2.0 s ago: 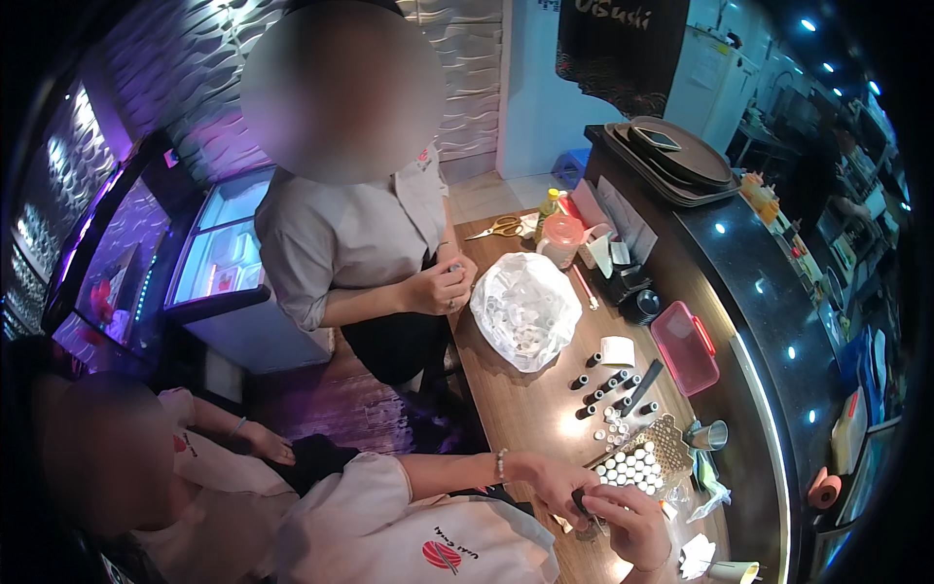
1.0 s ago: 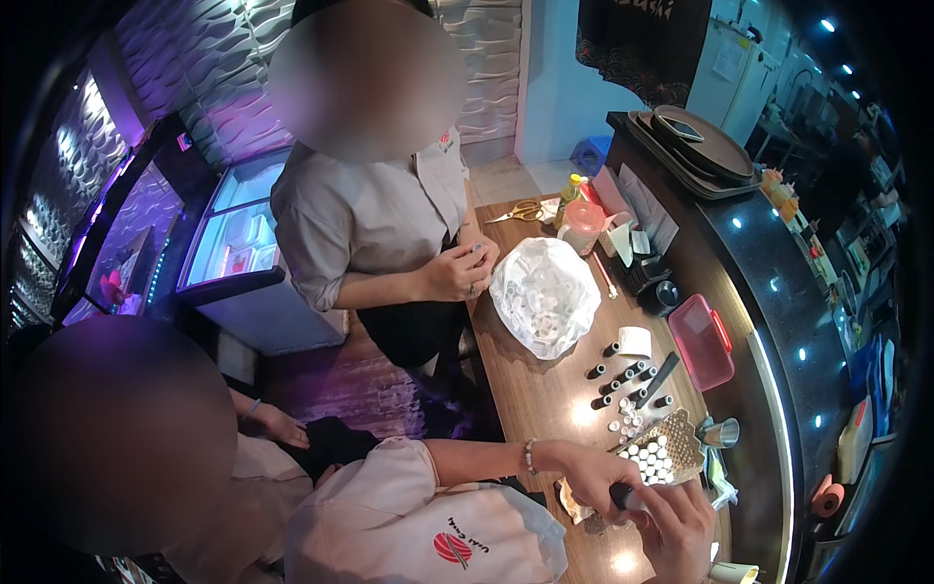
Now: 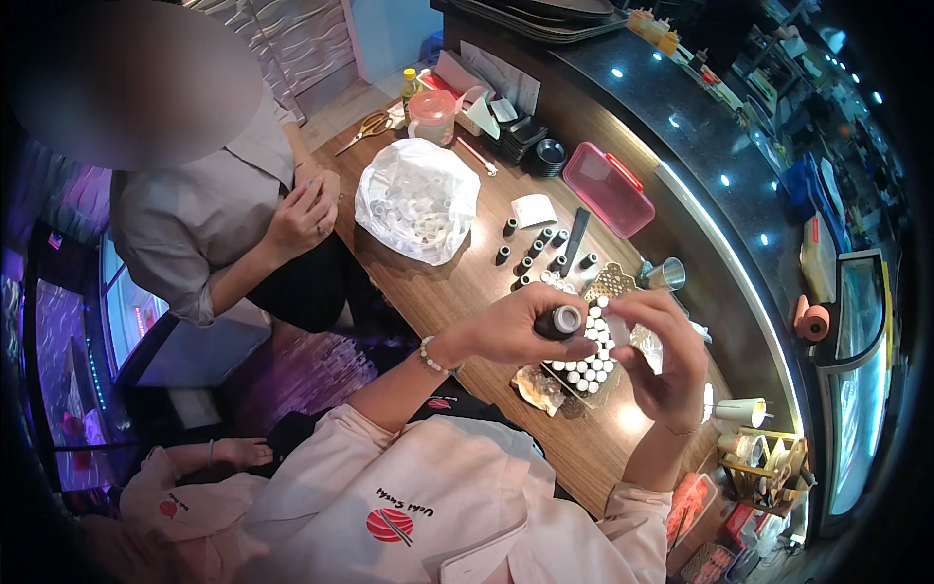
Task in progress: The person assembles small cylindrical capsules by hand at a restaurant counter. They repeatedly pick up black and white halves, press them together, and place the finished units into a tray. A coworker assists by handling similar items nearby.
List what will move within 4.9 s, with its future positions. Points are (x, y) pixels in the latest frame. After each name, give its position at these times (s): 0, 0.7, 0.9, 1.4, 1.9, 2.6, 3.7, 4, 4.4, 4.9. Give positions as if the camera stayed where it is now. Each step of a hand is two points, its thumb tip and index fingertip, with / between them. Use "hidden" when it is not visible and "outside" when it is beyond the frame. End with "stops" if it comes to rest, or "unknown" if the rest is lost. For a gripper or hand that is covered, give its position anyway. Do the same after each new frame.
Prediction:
small dark bottle: (556, 324) (541, 335) (513, 344) (474, 322) (474, 304) (496, 315) (504, 325) (505, 316) (508, 304) (510, 289)
translucent white bottle cap: (616, 330) (569, 362) (536, 366) (519, 330) (511, 299) hidden hidden hidden hidden hidden
left hand: (592, 355)/(571, 349) (564, 355)/(557, 337) (529, 358)/(527, 344) (499, 333)/(491, 332) (497, 320)/(489, 315) (507, 338)/(514, 329) (517, 355)/(523, 344) (476, 396)/(481, 380) (502, 377)/(498, 361) (518, 322)/(528, 300)
right hand: (603, 348)/(613, 306) (555, 380)/(566, 332) (529, 389)/(536, 343) (512, 351)/(526, 311) (503, 313)/(517, 278) (515, 320)/(517, 278) (527, 341)/(527, 299) (520, 382)/(494, 350) (525, 363)/(516, 336) (520, 311)/(528, 282)

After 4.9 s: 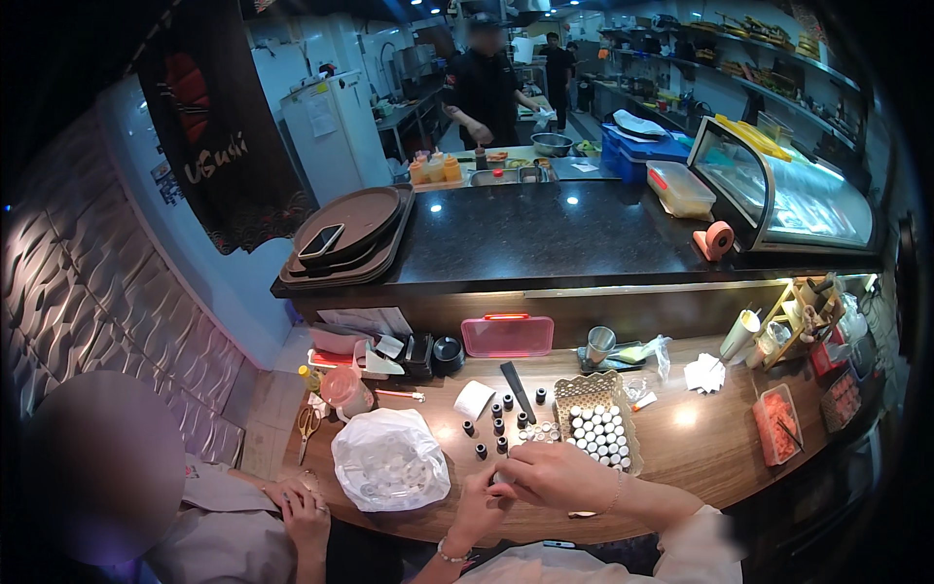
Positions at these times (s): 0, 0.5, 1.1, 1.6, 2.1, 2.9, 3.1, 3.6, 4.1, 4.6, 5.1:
small dark bottle: (496, 477) hidden hidden (491, 467) (498, 472) (508, 480) (510, 484) (518, 483) (528, 476) (527, 462) (523, 462)
left hand: (520, 491)/(513, 473) (523, 513)/(518, 504) (520, 521)/(529, 509) (519, 484)/(517, 468) (526, 512)/(529, 502) (539, 492)/(539, 472) (545, 496)/(538, 479) (544, 490)/(546, 473) (558, 486)/(556, 464) (558, 462)/(554, 459) (550, 467)/(546, 459)
right hand: (514, 492)/(502, 473) (530, 501)/(482, 509) (542, 503)/(478, 504) (502, 479)/(488, 455) (531, 508)/(489, 507) (528, 488)/(501, 466) (541, 487)/(504, 468) (553, 489)/(507, 472) (552, 481)/(519, 470) (552, 463)/(532, 439) (544, 477)/(525, 450)

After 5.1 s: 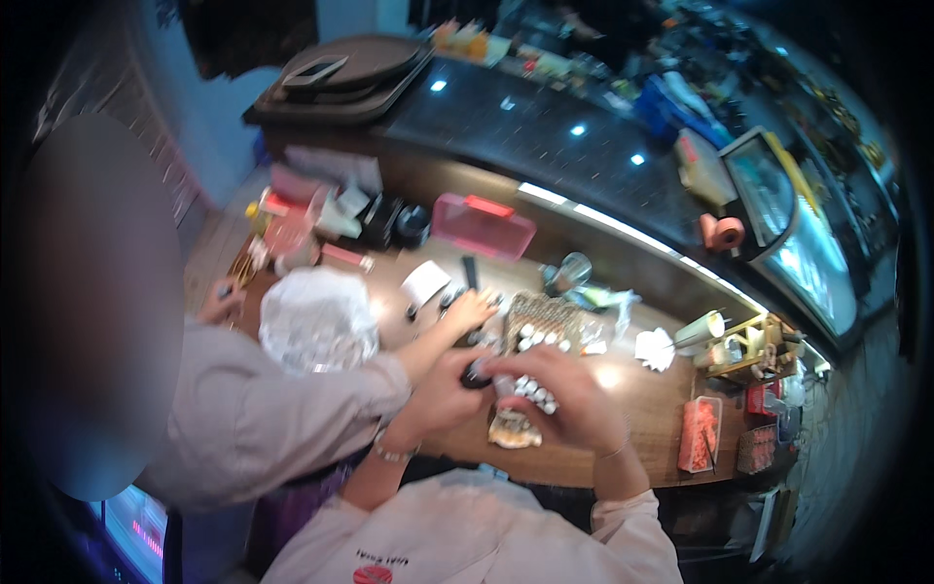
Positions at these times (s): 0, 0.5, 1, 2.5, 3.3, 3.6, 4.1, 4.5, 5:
small dark bottle: (474, 375) (474, 368) (473, 387) (486, 428) (480, 452) (488, 434) (463, 429) (450, 431) hidden
translucent white bottle cap: (504, 385) (523, 378) (522, 392) hidden hidden hidden hidden hidden hidden
left hand: (503, 390)/(501, 380) (504, 378)/(499, 368) (496, 397)/(493, 386) (507, 444)/(507, 436) (484, 485)/(501, 473) (507, 466)/(521, 445) (492, 452)/(496, 430) (475, 459)/(481, 449) (489, 425)/(479, 414)
right hand: (502, 404)/(492, 367) (516, 398)/(514, 356) (513, 413)/(517, 378) (519, 444)/(501, 420) (525, 457)/(492, 441) (526, 448)/(496, 423) (510, 444)/(493, 420) (499, 448)/(487, 431) (478, 408)/(507, 405)

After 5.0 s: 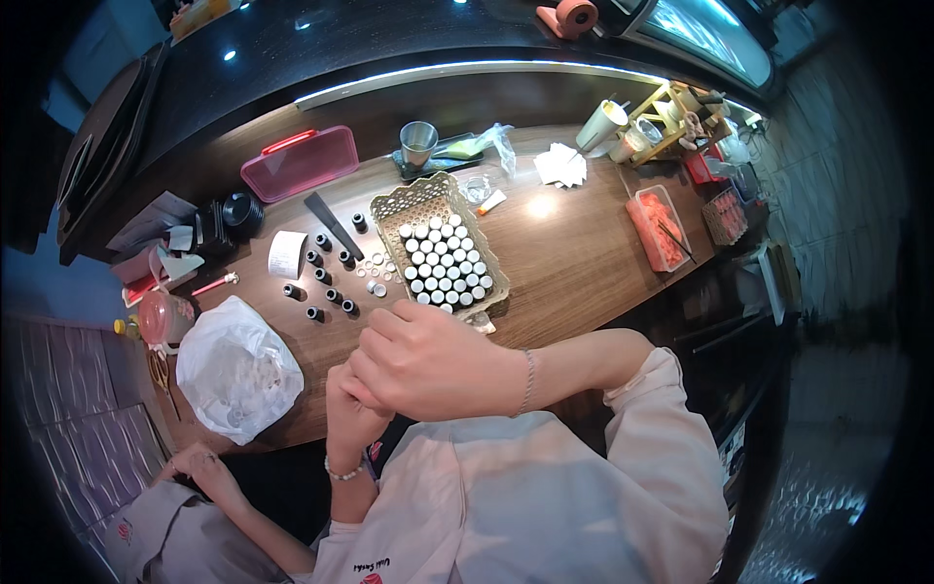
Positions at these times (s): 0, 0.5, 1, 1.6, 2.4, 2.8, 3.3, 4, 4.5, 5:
small dark bottle: hidden hidden hidden hidden (353, 369) (328, 436) (304, 514) (319, 546) (325, 545) (301, 532)
translucent white bottle cap: hidden hidden hidden hidden hidden hidden hidden (307, 583) (331, 583) (309, 564)
left hand: (403, 380)/(386, 375) (380, 351)/(358, 346) (382, 361)/(362, 354) (380, 372)/(360, 363) (391, 376)/(368, 364) (392, 372)/(380, 352) (316, 503)/(302, 499) (320, 536)/(322, 534) (331, 534)/(324, 539) (298, 506)/(309, 517)
right hand: (363, 387)/(392, 364) (332, 382)/(363, 363) (358, 388)/(358, 370) (356, 402)/(337, 373) (361, 392)/(357, 366) (370, 416)/(319, 418) (303, 547)/(291, 568) (315, 578)/outside (341, 575)/outside (333, 563)/(294, 561)

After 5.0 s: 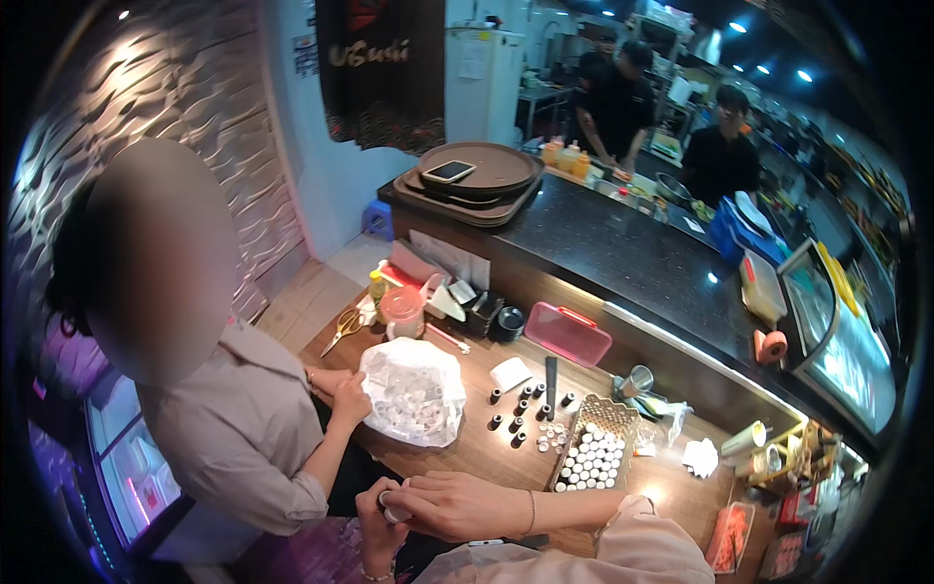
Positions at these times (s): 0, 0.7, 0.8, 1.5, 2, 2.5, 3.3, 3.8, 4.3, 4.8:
small dark bottle: (385, 501) (507, 470) (510, 469) (515, 452) (522, 444) (527, 444) (525, 428) (512, 428) (513, 415) (524, 433)
translucent white bottle cap: (395, 514) (524, 481) (526, 477) (529, 455) (546, 438) (549, 436) (557, 435) (558, 430) (551, 421) (544, 422)
left hand: (416, 488)/(401, 501) (538, 491)/(520, 471) (539, 485)/(523, 470) (540, 469)/(530, 457) (532, 445)/(544, 437) (525, 444)/(539, 432) (533, 430)/(540, 412) (519, 420)/(526, 413) (524, 421)/(526, 410) (539, 439)/(537, 421)
right hand: (408, 529)/(392, 503) (518, 497)/(524, 466) (520, 493)/(528, 464) (524, 468)/(535, 445) (540, 451)/(548, 428) (540, 451)/(548, 425) (548, 450)/(556, 426) (549, 446)/(558, 418) (547, 436)/(552, 404) (547, 436)/(534, 406)

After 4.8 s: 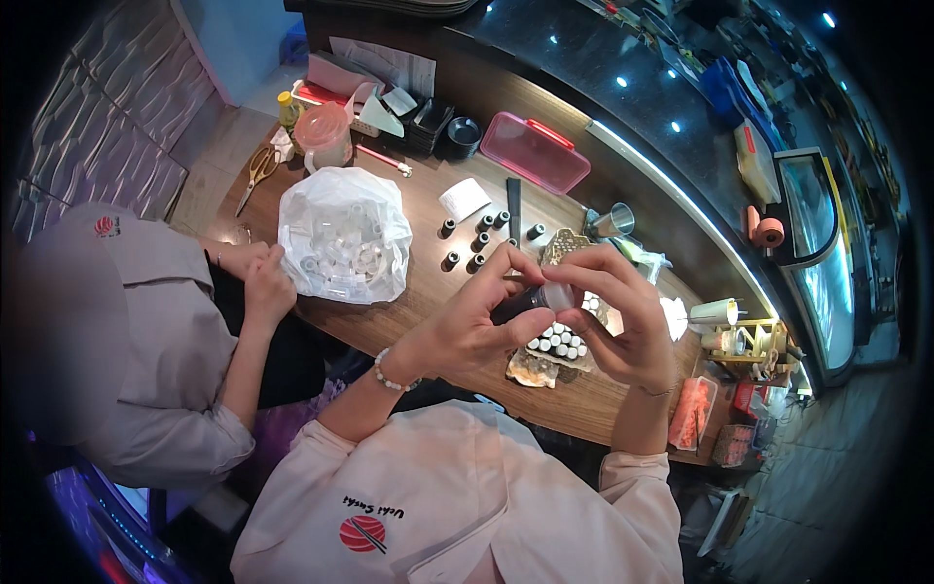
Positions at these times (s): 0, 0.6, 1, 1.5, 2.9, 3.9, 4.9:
small dark bottle: (520, 305) (521, 347) (524, 341) (545, 344) (544, 310) (548, 297) (561, 281)
translucent white bottle cap: (558, 296) (543, 342) (541, 337) (563, 341) (569, 302) (570, 292) (563, 269)
left hand: (546, 320)/(537, 284) (555, 386)/(543, 379) (548, 373)/(547, 367) (551, 400)/(544, 385) (577, 336)/(574, 310) (568, 321)/(566, 306) (537, 391)/(537, 369)
right hand: (558, 315)/(545, 271) (580, 357)/(531, 327) (575, 352)/(531, 322) (593, 352)/(549, 335) (569, 325)/(571, 292) (567, 308)/(579, 287) (553, 288)/(562, 283)

